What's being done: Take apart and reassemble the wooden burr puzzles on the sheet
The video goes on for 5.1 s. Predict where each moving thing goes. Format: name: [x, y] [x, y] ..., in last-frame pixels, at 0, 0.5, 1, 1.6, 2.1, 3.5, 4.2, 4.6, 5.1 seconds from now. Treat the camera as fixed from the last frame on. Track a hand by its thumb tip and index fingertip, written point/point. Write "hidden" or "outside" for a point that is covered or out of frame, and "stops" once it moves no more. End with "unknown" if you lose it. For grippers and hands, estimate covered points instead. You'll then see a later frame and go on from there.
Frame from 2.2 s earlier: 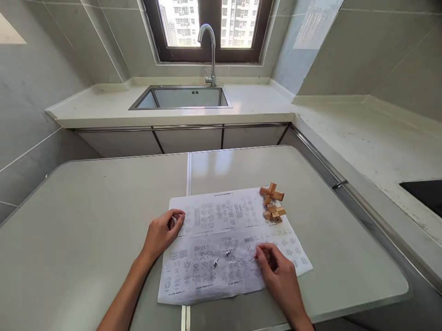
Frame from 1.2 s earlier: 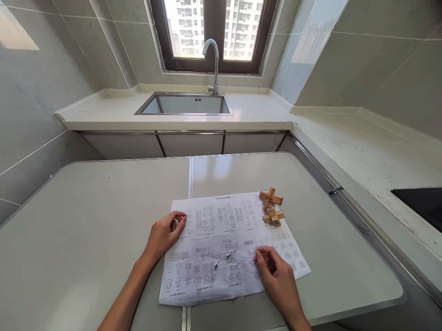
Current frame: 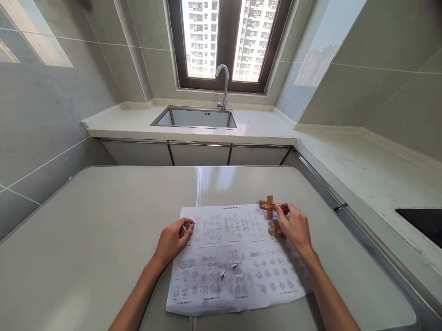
flat wooden slat with side notch: [270, 208] [220, 228] [217, 231] [218, 234] [218, 234] [222, 231] [188, 210] [187, 213] [188, 214]
flat wooden slat with side notch: [269, 206] [219, 225] [215, 229] [212, 231] [211, 233] [210, 237] [219, 219] [221, 216] [221, 215]
flat wooden slat with closed slot: [270, 205] [219, 224] [216, 227] [217, 230] [216, 231] [217, 236] [224, 222] [226, 220] [226, 219]
left hand: [194, 226]/[194, 227] [210, 240]/[206, 217] [218, 246]/[218, 216] [220, 258]/[218, 212] [223, 252]/[217, 212] [229, 253]/[219, 217] [196, 213]/[183, 200] [197, 217]/[184, 204] [194, 217]/[185, 207]
right hand: [276, 205]/[277, 211] [229, 223]/[229, 227] [225, 230]/[225, 233] [222, 239]/[228, 241] [221, 242]/[226, 243] [224, 239]/[218, 239] [227, 225]/[224, 226] [228, 222]/[224, 223] [228, 222]/[225, 223]

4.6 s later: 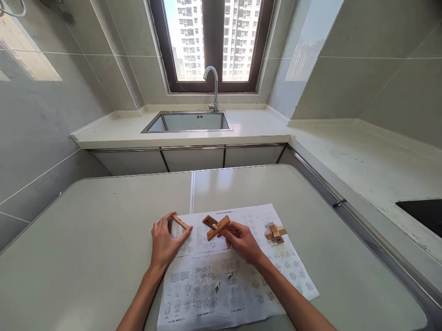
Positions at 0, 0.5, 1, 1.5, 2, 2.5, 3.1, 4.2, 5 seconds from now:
flat wooden slat with side notch: [213, 224] [213, 223] [211, 227] [209, 236] [210, 240] [209, 241] [210, 237] [209, 251] [210, 252]
flat wooden slat with closed slot: [218, 228] [218, 227] [216, 230] [212, 238] [215, 244] [217, 244] [224, 242] [218, 237] [216, 238]
left hand: [190, 226]/[177, 214] [188, 226]/[177, 216] [189, 226]/[188, 221] [201, 232]/[203, 241] [204, 236]/[207, 244] [204, 236]/[207, 242] [204, 234]/[208, 239] [208, 240]/[200, 251] [206, 237]/[199, 243]
right hand: [221, 231]/[217, 231] [221, 230]/[219, 231] [220, 233]/[216, 233] [223, 241]/[215, 231] [224, 248]/[212, 237] [225, 242]/[213, 234] [224, 240]/[221, 234] [219, 240]/[217, 229] [220, 240]/[215, 231]

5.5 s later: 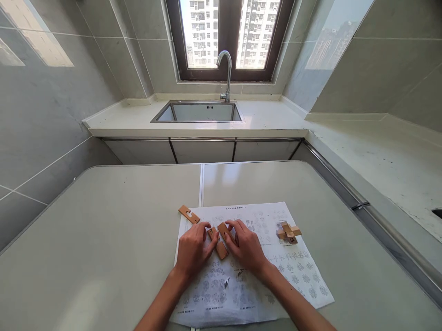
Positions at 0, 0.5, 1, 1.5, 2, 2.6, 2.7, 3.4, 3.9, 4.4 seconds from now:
flat wooden slat with side notch: [219, 246] [218, 255] [215, 256] [206, 247] hidden hidden hidden [185, 239] [187, 238] [189, 237]
flat wooden slat with closed slot: [224, 233] [224, 246] [221, 250] [210, 238] hidden hidden hidden [193, 229] stops
left hand: [216, 232]/[210, 230] [231, 265]/[230, 232] [223, 254]/[225, 246] [213, 240]/[214, 234] [217, 240]/[222, 243] [203, 231]/[209, 231] [203, 232]/[207, 228] [181, 217]/[181, 223] [187, 222]/[183, 238] [189, 221]/[185, 237]

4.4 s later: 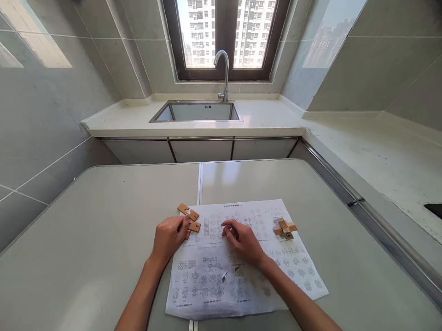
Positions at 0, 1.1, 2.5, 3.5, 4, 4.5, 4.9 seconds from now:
flat wooden slat with side notch: [187, 234] [187, 231] [171, 223] [178, 228] stops
flat wooden slat with closed slot: [193, 225] [193, 223] [180, 217] [183, 220] stops
notched square wooden bar: [285, 229] [285, 229] [283, 227] [220, 247] [216, 253] [218, 246] [218, 246]
notched square wooden bar: [285, 226] [285, 226] [282, 224] [224, 236] [220, 242] [219, 235] [219, 235]
notched square wooden bar: [288, 229] [288, 229] [287, 227] [219, 240] [222, 248] [218, 242] [219, 241]
left hand: [187, 218]/[183, 234] [182, 217]/[178, 235] [201, 223]/[194, 231] [224, 259]/[222, 232] [223, 268]/[224, 240] [226, 259]/[218, 235] [226, 256]/[217, 235]
right hand: [227, 230]/[222, 228] [227, 230]/[222, 229] [284, 234]/[291, 232] [230, 241]/[222, 251] [222, 259]/[230, 267] [222, 248]/[224, 245] [222, 249]/[228, 248]

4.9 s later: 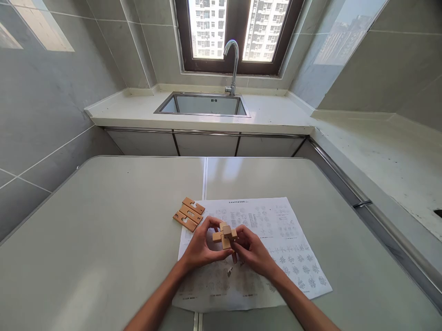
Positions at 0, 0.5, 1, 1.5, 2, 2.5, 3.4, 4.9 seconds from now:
notched square wooden bar: [225, 230] [224, 227] [225, 227] [232, 211] [226, 218] [223, 227] [216, 230] [219, 240]
notched square wooden bar: [224, 235] [225, 232] [233, 225] [239, 220] [235, 226] [231, 231] [236, 226] [230, 236]
left hand: [232, 251]/[223, 230] [232, 248]/[223, 229] [233, 253]/[228, 231] [231, 243]/[226, 220] [223, 229]/[220, 209] [222, 228]/[223, 223] [218, 232]/[217, 217] [231, 251]/[231, 225]
right hand: [229, 243]/[233, 243] [232, 237]/[232, 238] [237, 232]/[235, 230] [241, 226]/[242, 225] [238, 230]/[237, 228] [236, 235]/[232, 233] [240, 232]/[244, 232] [234, 239]/[232, 241]

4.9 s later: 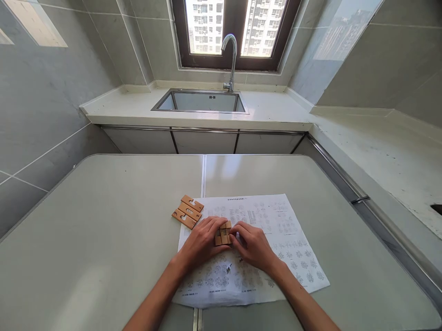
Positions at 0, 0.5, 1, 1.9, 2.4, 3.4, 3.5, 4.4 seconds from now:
notched square wooden bar: [224, 234] [221, 236] [182, 246] [182, 239] stops
notched square wooden bar: [218, 237] [215, 237] [176, 248] [177, 243] stops
notched square wooden bar: [229, 233] [227, 234] [187, 240] [187, 234] stops
left hand: [230, 248]/[230, 223] [226, 243]/[229, 224] [192, 249]/[182, 229] [183, 228]/[172, 219] [165, 210]/[155, 222] [168, 216]/[158, 226] stops

